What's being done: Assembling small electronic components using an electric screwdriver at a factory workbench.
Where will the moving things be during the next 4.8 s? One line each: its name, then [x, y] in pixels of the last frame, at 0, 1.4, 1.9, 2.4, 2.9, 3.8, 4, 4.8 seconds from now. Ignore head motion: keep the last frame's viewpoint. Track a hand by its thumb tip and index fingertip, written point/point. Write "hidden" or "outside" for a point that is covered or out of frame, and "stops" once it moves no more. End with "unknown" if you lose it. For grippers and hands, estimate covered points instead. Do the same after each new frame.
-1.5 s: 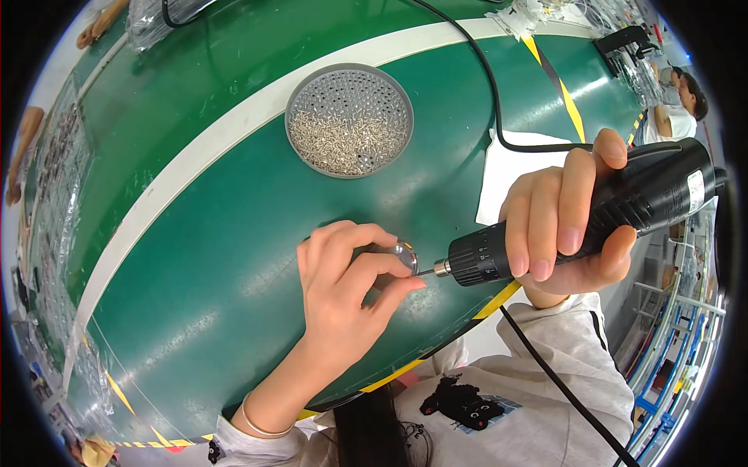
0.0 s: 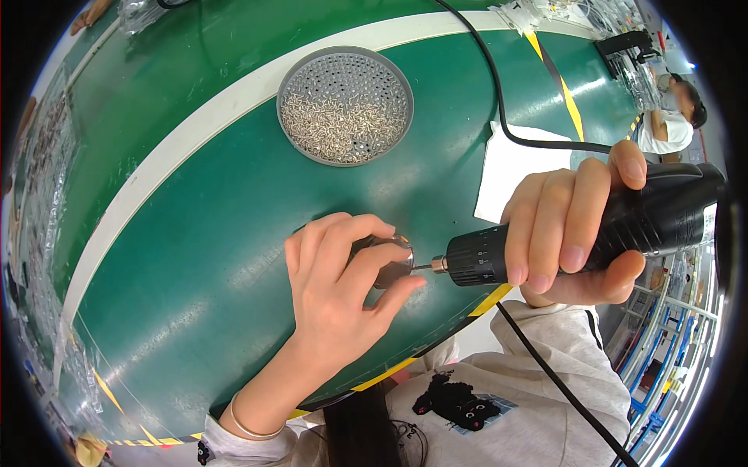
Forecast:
black electric screwdriver: [590, 230] [580, 234] [579, 233] [582, 264] [584, 278] [609, 137] [604, 142] [594, 206]
left hand: [408, 279]/[398, 264] [408, 285]/[398, 232] [410, 287]/[401, 261] [414, 285]/[402, 266] [412, 286]/[403, 267] [402, 282]/[407, 258] [402, 283]/[406, 257] [410, 285]/[399, 276]
right hand: [636, 281]/[632, 155] [620, 290]/[624, 147] [618, 302]/[629, 158] [576, 347]/[621, 224] [541, 334]/[586, 194] [584, 138]/[557, 65] [582, 151]/[544, 68] [642, 216]/[599, 109]

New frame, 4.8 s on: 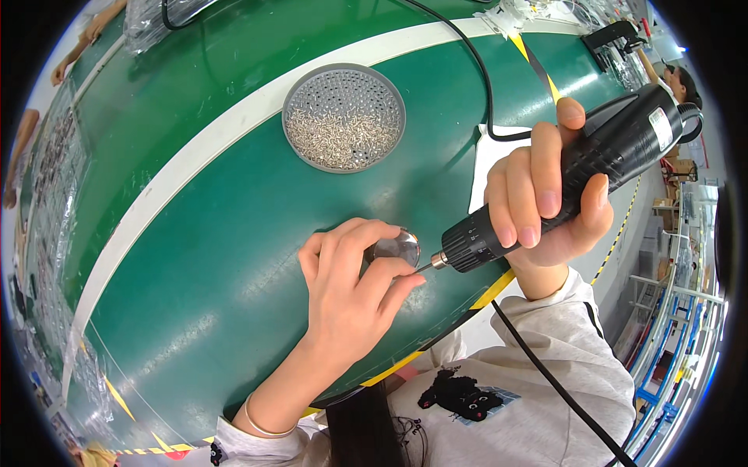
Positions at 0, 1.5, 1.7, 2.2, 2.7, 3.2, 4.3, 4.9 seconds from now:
black electric screwdriver: [567, 181] [574, 182] [574, 193] [571, 194] [563, 241] [600, 166] [476, 16] [476, 30]
left hand: [413, 279]/[402, 270] [409, 279]/[406, 230] [409, 279]/[405, 239] [409, 278]/[402, 249] [414, 281]/[409, 245] [414, 274]/[410, 237] [386, 266]/[405, 257] [391, 265]/[399, 257]
right hand: [613, 183]/[561, 95] [611, 192]/[577, 98] [602, 211]/[576, 107] [593, 225]/[570, 115] [516, 310]/[545, 180] [622, 177]/[603, 85] [462, 21]/outside [374, 134]/[364, 120]

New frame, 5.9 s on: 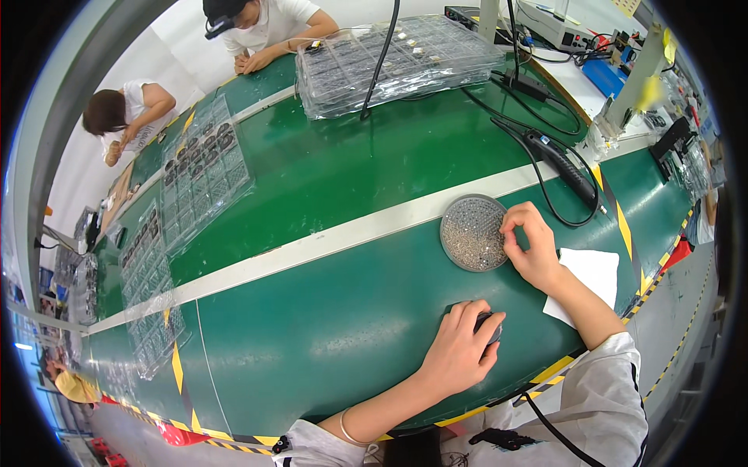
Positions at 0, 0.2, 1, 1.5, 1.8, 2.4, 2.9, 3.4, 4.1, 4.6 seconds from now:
black electric screwdriver: [565, 166] [565, 166] [565, 166] [565, 166] [565, 166] [565, 166] [565, 166] [565, 166] [565, 166] [547, 182]
round metal watch case: [486, 326] [486, 326] [487, 324] [457, 330] [443, 329] [448, 327] [449, 326] [449, 336] [396, 315] [391, 311]
round gray perforated dish of screws: [476, 232] [476, 232] [475, 233] [442, 189] [297, 28] hidden hidden hidden hidden hidden
left hand: [492, 344]/[501, 314] [491, 344]/[500, 314] [493, 339]/[500, 307] [464, 340]/[470, 313] [462, 339]/[466, 312] [457, 338]/[460, 310] [456, 336]/[459, 308] [458, 344]/[462, 316] [403, 326]/[402, 292] [536, 244]/[540, 238]
right hand: [508, 233]/[508, 225] [503, 233]/[504, 229] [473, 274]/[485, 201] [473, 287]/[479, 97] unknown

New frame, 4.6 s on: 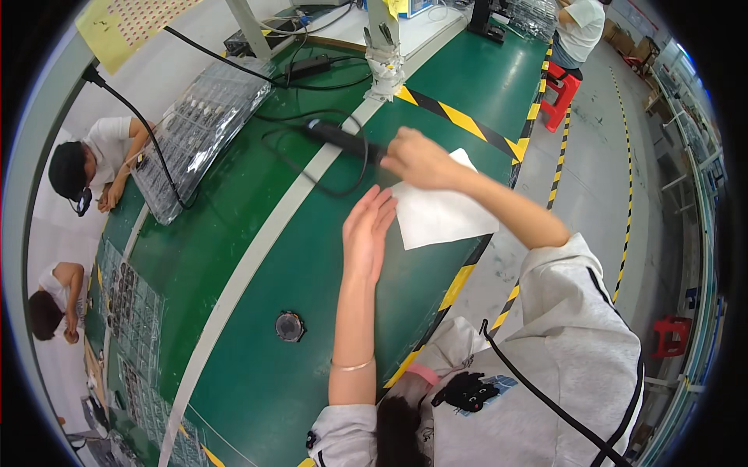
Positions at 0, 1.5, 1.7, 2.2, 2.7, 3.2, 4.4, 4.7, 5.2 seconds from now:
black electric screwdriver: [348, 141] [277, 183] [272, 181] [269, 187] [269, 187] [270, 185] [262, 181] stops
left hand: [366, 200]/[375, 188] [327, 184]/[321, 179] [318, 186]/[300, 179] [314, 190]/[291, 172] [301, 188]/[290, 177] [313, 196]/[291, 175] [288, 194]/[272, 177] [289, 193]/[275, 177] [292, 192]/[279, 175]
right hand: [384, 165]/[395, 162] [328, 192]/[346, 187] [326, 187]/[340, 183] [327, 202]/[330, 197] [326, 207]/[329, 198] [319, 203]/[321, 195] [307, 203]/[302, 196] [295, 213]/[303, 195] [291, 204]/[309, 192]

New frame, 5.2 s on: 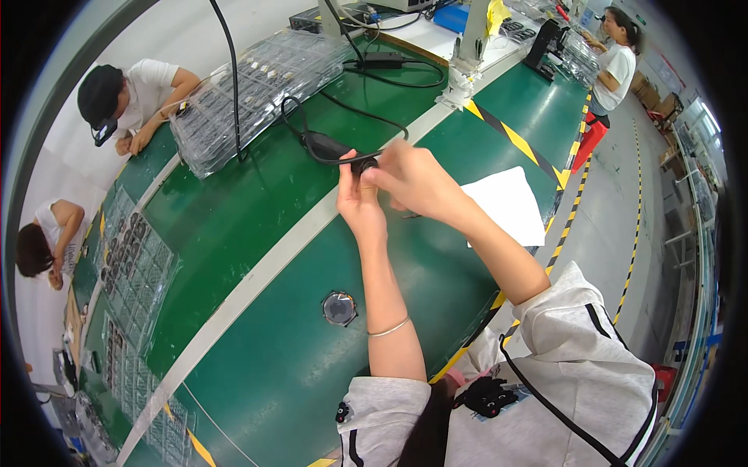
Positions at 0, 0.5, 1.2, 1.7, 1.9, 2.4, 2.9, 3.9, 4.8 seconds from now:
thin screwdriver bit: hidden hidden [413, 216] [413, 219] [411, 215] [406, 206] [400, 197] [398, 182] [394, 181]
left hand: [365, 168]/[353, 149] [374, 171]/[361, 149] [371, 169]/[356, 149] [397, 180]/[369, 146] [393, 178]/[366, 151] [363, 176]/[349, 157] [356, 177]/[341, 159] [370, 174]/[369, 160] [373, 175]/[371, 161]
right hand: [374, 177]/[390, 171] [387, 176]/[400, 179] [419, 199]/[412, 186] [419, 226]/[410, 213] [405, 227]/[403, 217] [393, 234]/[398, 226] [410, 194]/[418, 195] [396, 190]/[410, 188] [391, 181]/[409, 194]

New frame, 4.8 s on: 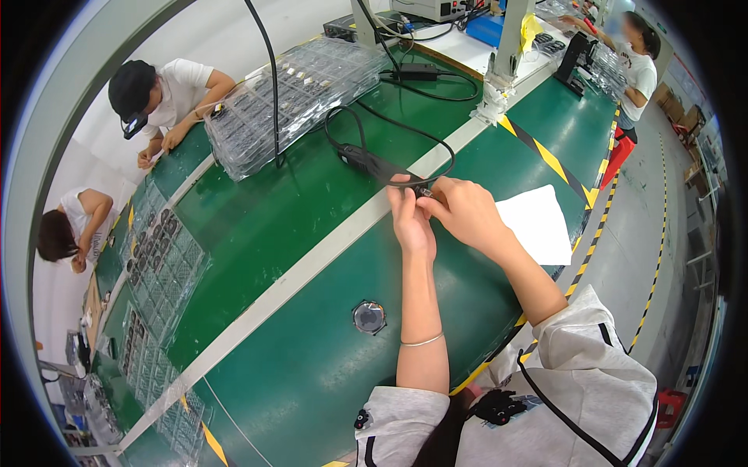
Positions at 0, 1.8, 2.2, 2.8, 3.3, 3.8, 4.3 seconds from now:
black electric screwdriver: [381, 168] [390, 167] [392, 162] [420, 144] [414, 145] stops
left hand: [407, 187]/[405, 173] [444, 193]/[392, 173] [446, 191]/[398, 166] [454, 179]/[442, 161] [456, 184]/[454, 177] [465, 198]/[457, 200] [388, 314]/[362, 290]
right hand: [425, 194]/[441, 207] [459, 182]/[454, 187] [451, 193]/[458, 196] [468, 182]/[475, 186] [452, 179]/[448, 179] [468, 166]/[466, 177] [445, 169]/[441, 182]

